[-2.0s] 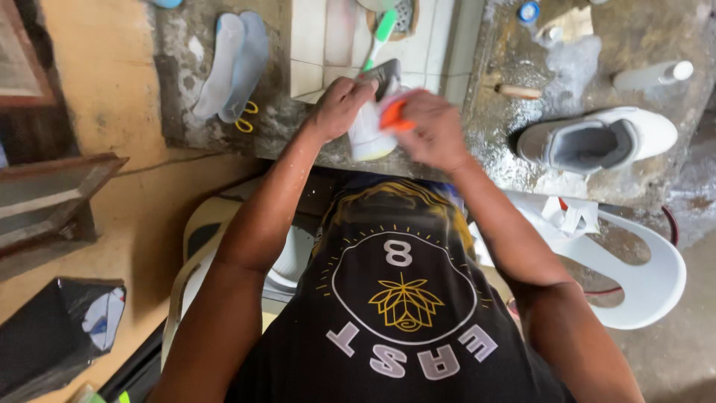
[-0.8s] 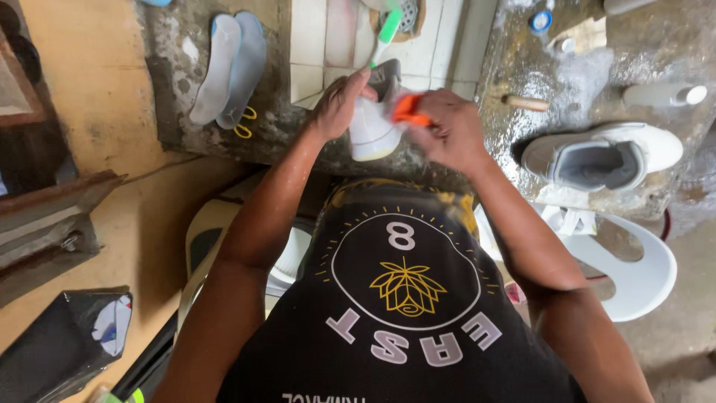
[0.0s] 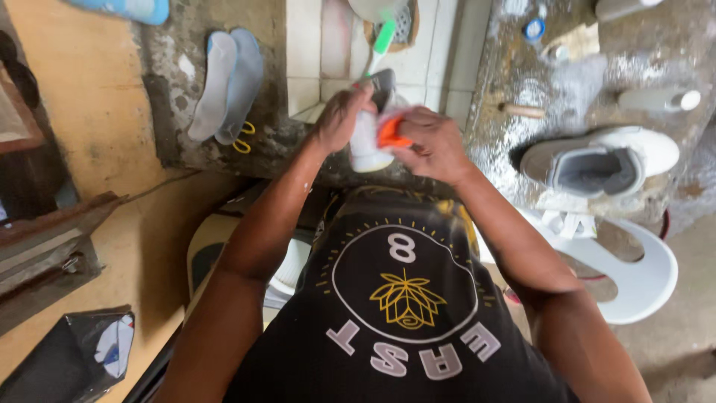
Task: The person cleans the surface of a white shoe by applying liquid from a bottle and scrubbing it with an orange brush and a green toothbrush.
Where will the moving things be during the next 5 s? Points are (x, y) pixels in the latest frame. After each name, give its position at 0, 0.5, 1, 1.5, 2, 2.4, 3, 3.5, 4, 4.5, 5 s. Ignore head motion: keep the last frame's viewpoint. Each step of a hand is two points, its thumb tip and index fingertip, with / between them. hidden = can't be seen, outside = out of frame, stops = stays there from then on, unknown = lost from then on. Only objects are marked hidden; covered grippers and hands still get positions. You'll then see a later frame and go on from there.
white sneaker: (371, 129) (373, 126) (378, 129) (395, 110) (396, 144) (401, 148) (399, 145) (378, 136) (381, 118) (374, 139) (360, 115)
orange scrub brush: (393, 132) (403, 42) (408, 100) (379, 153) (435, 122) (419, 131) (439, 121) (404, 125) (361, 156) (401, 112) (399, 48)
left hand: (363, 88)/(370, 108) (342, 86)/(358, 107) (343, 85)/(374, 104) (379, 77)/(380, 128) (404, 88)/(396, 153) (415, 81)/(406, 140) (400, 87)/(403, 148) (376, 100)/(379, 127) (350, 94)/(374, 120) (341, 105)/(364, 128) (349, 126)/(355, 128)
right hand: (380, 155)/(389, 144) (395, 67)/(411, 56) (384, 115)/(384, 103) (384, 156)/(393, 140) (410, 148)/(412, 132) (411, 156)/(416, 131) (421, 134)/(430, 128) (395, 147)/(400, 142) (369, 163)/(373, 156) (379, 126)/(378, 117) (387, 59)/(400, 48)

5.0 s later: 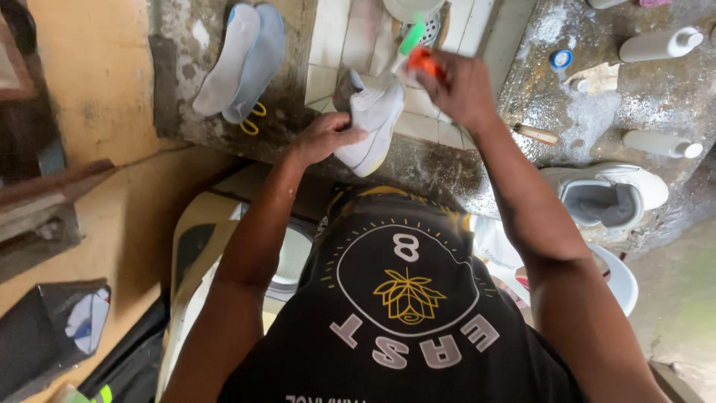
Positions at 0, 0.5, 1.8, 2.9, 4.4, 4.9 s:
white sneaker: (371, 121) (357, 117) (369, 108) (358, 116) (363, 117) (364, 123)
orange scrub brush: (423, 63) (414, 0) (368, 125) (406, 10) hidden hidden
left hand: (359, 130)/(364, 132) (355, 158)/(358, 118) (364, 149)/(383, 122) (351, 155)/(355, 118) (353, 161)/(358, 123) (354, 163)/(361, 121)
right hand: (410, 72)/(423, 63) (408, 2)/outside (370, 131)/(374, 128) (396, 13)/(400, 8) unknown

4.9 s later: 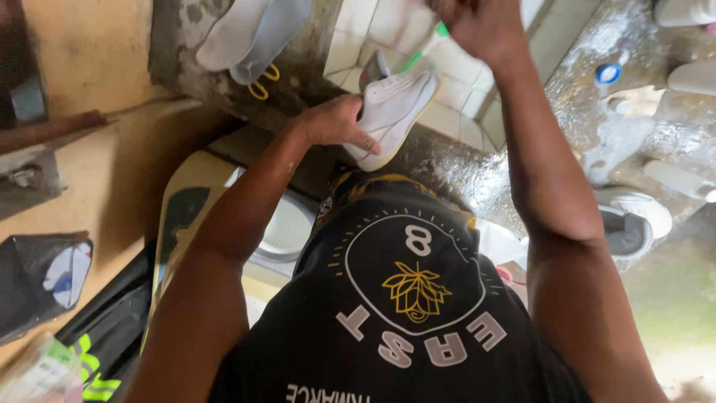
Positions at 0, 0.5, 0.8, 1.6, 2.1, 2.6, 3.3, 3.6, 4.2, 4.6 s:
white sneaker: (392, 112) (408, 103) (413, 96) (400, 132) (409, 136) (416, 103) (419, 111) (405, 103) (418, 95) (428, 131)
orange scrub brush: hidden (393, 122) (383, 132) (451, 109) (469, 100) (456, 109) (493, 82) (446, 105) (411, 119) (442, 101)
left hand: (375, 154)/(387, 109) (382, 163)/(405, 127) (372, 73)/(421, 106) (400, 116)/(411, 123) (398, 153)/(396, 133) (404, 95)/(415, 101) (365, 73)/(429, 86) (353, 65)/(416, 79) (359, 52)/(428, 71) (386, 80)/(446, 103)

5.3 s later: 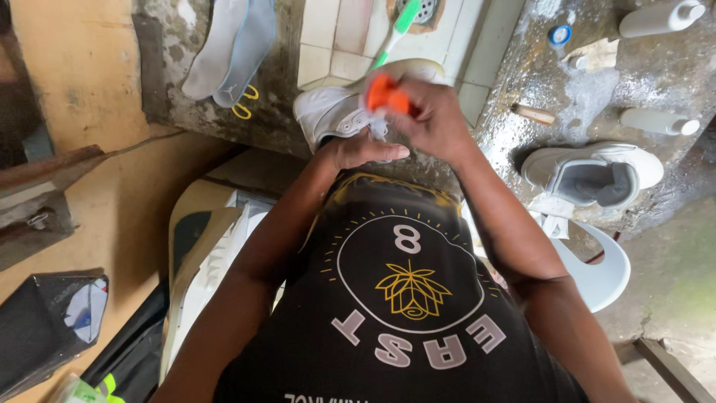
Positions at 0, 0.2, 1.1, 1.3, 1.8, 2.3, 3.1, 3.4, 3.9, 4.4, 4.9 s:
white sneaker: (349, 110) (368, 80) (394, 18) (395, 34) (415, 41) (389, 88) (362, 163) (355, 182) (352, 193) (384, 158) (392, 138)
orange scrub brush: (387, 96) (464, 38) (440, 20) (430, 4) outside (403, 98) (395, 126) (380, 136) (381, 156) (404, 108) (440, 79)
left hand: (396, 147)/(403, 136) (397, 136)/(400, 81) outside (307, 14)/(414, 8) (321, 38)/(420, 41) (334, 84)/(403, 91) (361, 137)/(360, 123) (353, 151)/(351, 146) (350, 159)/(346, 157) (367, 124)/(362, 125) (377, 106)/(359, 105)
right hand: (403, 93)/(408, 84) (432, 56)/(440, 46) (421, 50)/(434, 54) (424, 24)/(439, 12) (515, 5)/(522, 3) (385, 137)/(405, 107) (392, 129)/(390, 120) (380, 139)/(373, 130) (372, 181)/(378, 156) (388, 129)/(411, 117) (416, 99)/(442, 83)

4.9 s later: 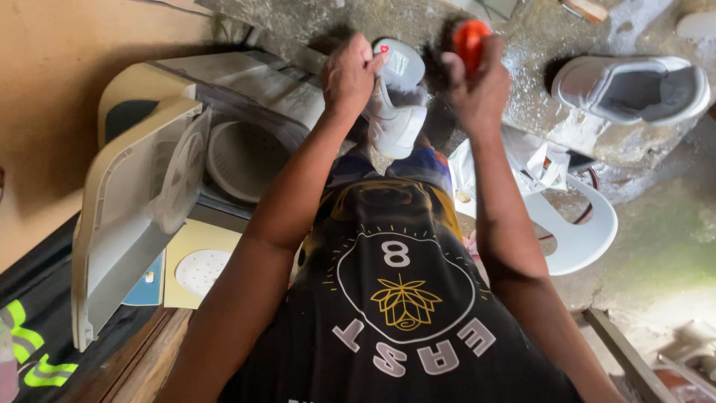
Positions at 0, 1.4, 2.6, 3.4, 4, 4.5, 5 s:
white sneaker: (395, 101) (400, 97) (404, 116) (405, 111) (403, 105) stops
orange scrub brush: (471, 44) outside (398, 55) (378, 31) (490, 43) (486, 39) (486, 39)
left hand: (384, 57)/(363, 50) (403, 77)/(376, 57) (406, 67)/(375, 53) (405, 71)/(376, 53) (405, 79)/(380, 59) (405, 85)/(379, 58) (395, 80)/(378, 58)
right hand: (437, 62)/(472, 49) outside (400, 69)/(399, 44) (381, 52)/(387, 26) (493, 37)/(516, 13) outside (509, 7)/outside

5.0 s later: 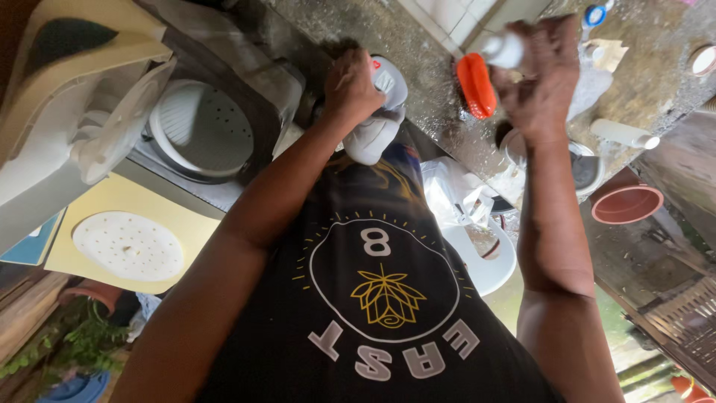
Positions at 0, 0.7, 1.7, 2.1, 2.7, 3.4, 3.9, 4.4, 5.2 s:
orange scrub brush: (475, 85) (475, 85) (475, 85) (475, 85) (475, 85) (475, 85) outside outside (401, 89)
white squeeze bottle: (509, 49) (424, 68) (436, 104) (439, 106) (668, 40) (695, 22) stops
left hand: (378, 90)/(367, 63) (381, 80)/(369, 49) (379, 77)/(368, 49) (381, 81)/(370, 45) (378, 92)/(367, 66) (383, 85)/(368, 60) (384, 83)/(369, 67) (386, 84)/(372, 75) (401, 86)/(348, 51)
right hand: (503, 59)/(518, 28) (445, 86)/(428, 50) (457, 116)/(442, 83) (458, 112)/(443, 85) (638, 35)/(648, 44) (624, 39)/(631, 31) outside outside (400, 99)/(410, 77)

